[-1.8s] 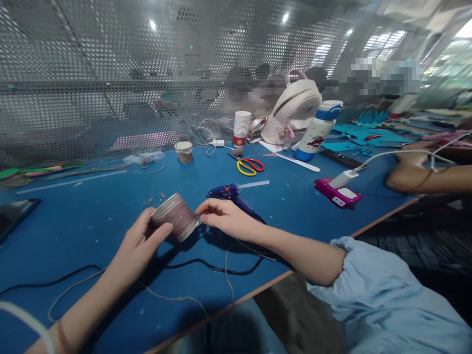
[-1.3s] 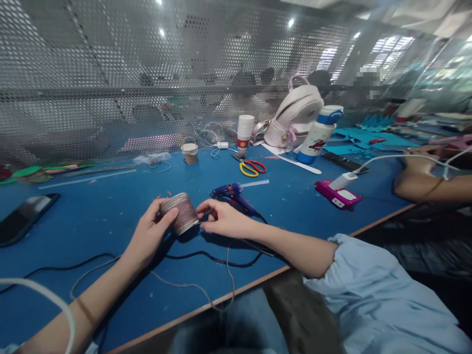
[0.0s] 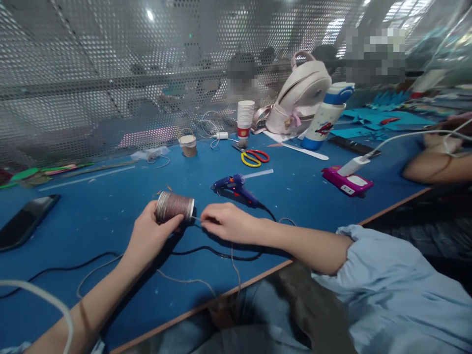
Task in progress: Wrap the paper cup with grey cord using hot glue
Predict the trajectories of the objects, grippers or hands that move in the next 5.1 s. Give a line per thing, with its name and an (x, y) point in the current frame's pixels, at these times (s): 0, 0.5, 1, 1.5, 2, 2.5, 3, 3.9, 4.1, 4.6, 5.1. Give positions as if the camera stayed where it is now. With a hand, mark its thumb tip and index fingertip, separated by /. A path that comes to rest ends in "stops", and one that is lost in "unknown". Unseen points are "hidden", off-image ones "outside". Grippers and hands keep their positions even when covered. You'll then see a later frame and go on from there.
cord-wrapped paper cup: (175, 207) (173, 208) (170, 206) (164, 206) (165, 209) (167, 208) (170, 208) (169, 209) (169, 209) (169, 209) (162, 206)
blue hot glue gun: (232, 186) (232, 186) (222, 181) (213, 187) (213, 197) (213, 198) (214, 197) (214, 201) (213, 202) (211, 200) (212, 198)
grey cord: (235, 265) (231, 251) (221, 240) stops
left hand: (184, 213)/(172, 207) (180, 209)/(167, 205) (178, 208)/(165, 204) (171, 208)/(157, 205) (172, 210)/(161, 209) (175, 210)/(168, 209) (176, 208)/(171, 209) (174, 209)/(169, 210) (174, 210)/(168, 210) (175, 210)/(168, 210) (168, 208)/(157, 208)
right hand: (203, 224)/(202, 226) (234, 232)/(249, 225) (225, 195)/(230, 192) (213, 205)/(213, 194) (212, 213)/(212, 212) (212, 214)/(214, 212) (215, 213)/(216, 209) (215, 218)/(214, 212) (214, 219)/(213, 212) (214, 221)/(213, 212) (210, 215)/(215, 213)

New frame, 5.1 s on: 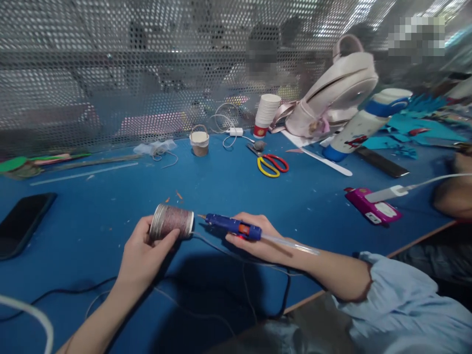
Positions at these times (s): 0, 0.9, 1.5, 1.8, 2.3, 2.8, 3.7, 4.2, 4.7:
blue hot glue gun: (233, 227) (227, 246) (228, 245) (229, 241) (229, 247) (232, 239) (230, 248) (231, 246) (234, 238)
right hand: (226, 238)/(229, 233) (223, 258)/(226, 253) (225, 256)/(228, 252) (225, 252)/(230, 250) (225, 255)/(230, 252) (226, 249)/(233, 248) (227, 258)/(231, 254) (227, 257)/(231, 253) (227, 247)/(235, 247)

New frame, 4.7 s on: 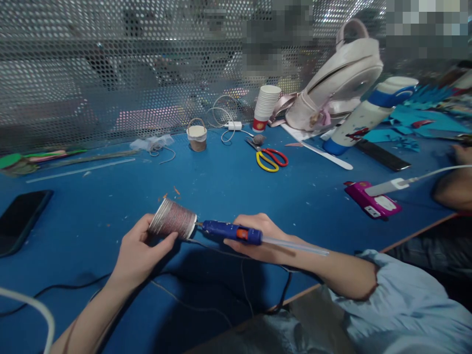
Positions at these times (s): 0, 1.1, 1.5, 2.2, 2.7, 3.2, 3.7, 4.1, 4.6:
cord-wrapped paper cup: (174, 219) (173, 221) (173, 221) (174, 218) (171, 219) (174, 222) (179, 230) stops
blue hot glue gun: (232, 232) (237, 224) (237, 222) (235, 190) (237, 197) stops
left hand: (176, 231)/(166, 226) (173, 234)/(163, 229) (173, 236)/(161, 229) (178, 227)/(168, 223) (176, 224)/(167, 221) (180, 227)/(171, 223) (185, 232)/(179, 228) stops
right hand: (225, 241)/(234, 241) (228, 236)/(246, 238) (228, 235)/(243, 236) (230, 197)/(232, 202) (250, 229)/(256, 231) (195, 241)/(198, 239) (196, 237)/(197, 240) stops

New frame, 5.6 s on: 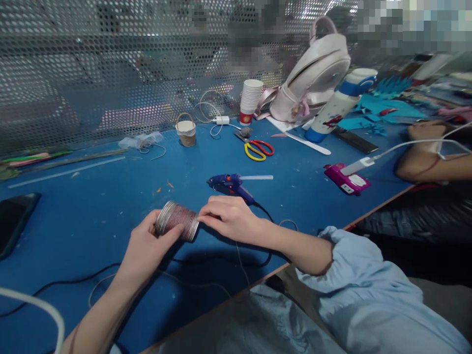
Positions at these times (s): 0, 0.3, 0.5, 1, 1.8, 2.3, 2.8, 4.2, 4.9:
cord-wrapped paper cup: (178, 221) (179, 221) (179, 220) (179, 220) (179, 220) (180, 220) (177, 217) (163, 199) (165, 203)
grey cord: (241, 264) (241, 264) (241, 264) (241, 262) (241, 263) (240, 263) (240, 263) (245, 269) (237, 250)
left hand: (183, 222)/(176, 217) (184, 224)/(176, 218) (184, 224)/(175, 218) (183, 227)/(173, 223) (184, 228)/(175, 225) (183, 230)/(174, 228) (174, 218)/(171, 217) (172, 208)/(171, 210) (101, 187)/(109, 197)
right hand: (197, 217)/(200, 221) (198, 217)/(200, 220) (199, 215)/(201, 219) (201, 215)/(202, 218) (202, 214)/(203, 219) (202, 216)/(204, 220) (208, 225)/(197, 214) (206, 243)/(204, 242) (204, 207)/(206, 211)

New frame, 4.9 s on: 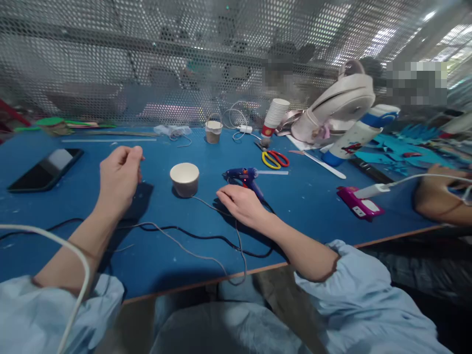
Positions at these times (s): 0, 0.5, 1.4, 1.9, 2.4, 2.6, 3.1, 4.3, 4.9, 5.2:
blue hot glue gun: (243, 177) (243, 177) (243, 177) (235, 172) (236, 195) (233, 200) (232, 202) (230, 205) (229, 208) (231, 205)
left hand: (140, 150)/(143, 161) (166, 167)/(166, 163) (187, 183)/(183, 171) (194, 188)/(187, 176) (192, 186)/(182, 176) (193, 185)/(181, 176) (194, 185)/(181, 178) stops
right hand: (217, 193)/(217, 199) (219, 188)/(226, 201) (238, 191)/(246, 201) (230, 181)/(231, 179) (230, 203)/(234, 204) (228, 208)/(229, 209) (228, 210)/(228, 211) (229, 216)/(229, 212) stops

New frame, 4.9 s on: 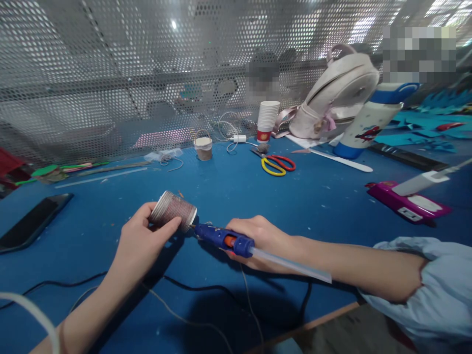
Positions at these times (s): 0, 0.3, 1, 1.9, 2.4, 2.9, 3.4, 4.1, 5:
blue hot glue gun: (224, 240) (227, 235) (226, 241) (232, 227) (232, 228) (232, 231) (230, 238) (228, 242) (232, 232)
right hand: (227, 250)/(226, 244) (229, 248)/(228, 242) (229, 252)/(227, 244) (231, 239)/(233, 241) (231, 240)/(233, 241) (232, 241)/(234, 243) (230, 252)/(232, 248) (230, 252)/(230, 245) (231, 245)/(234, 244)

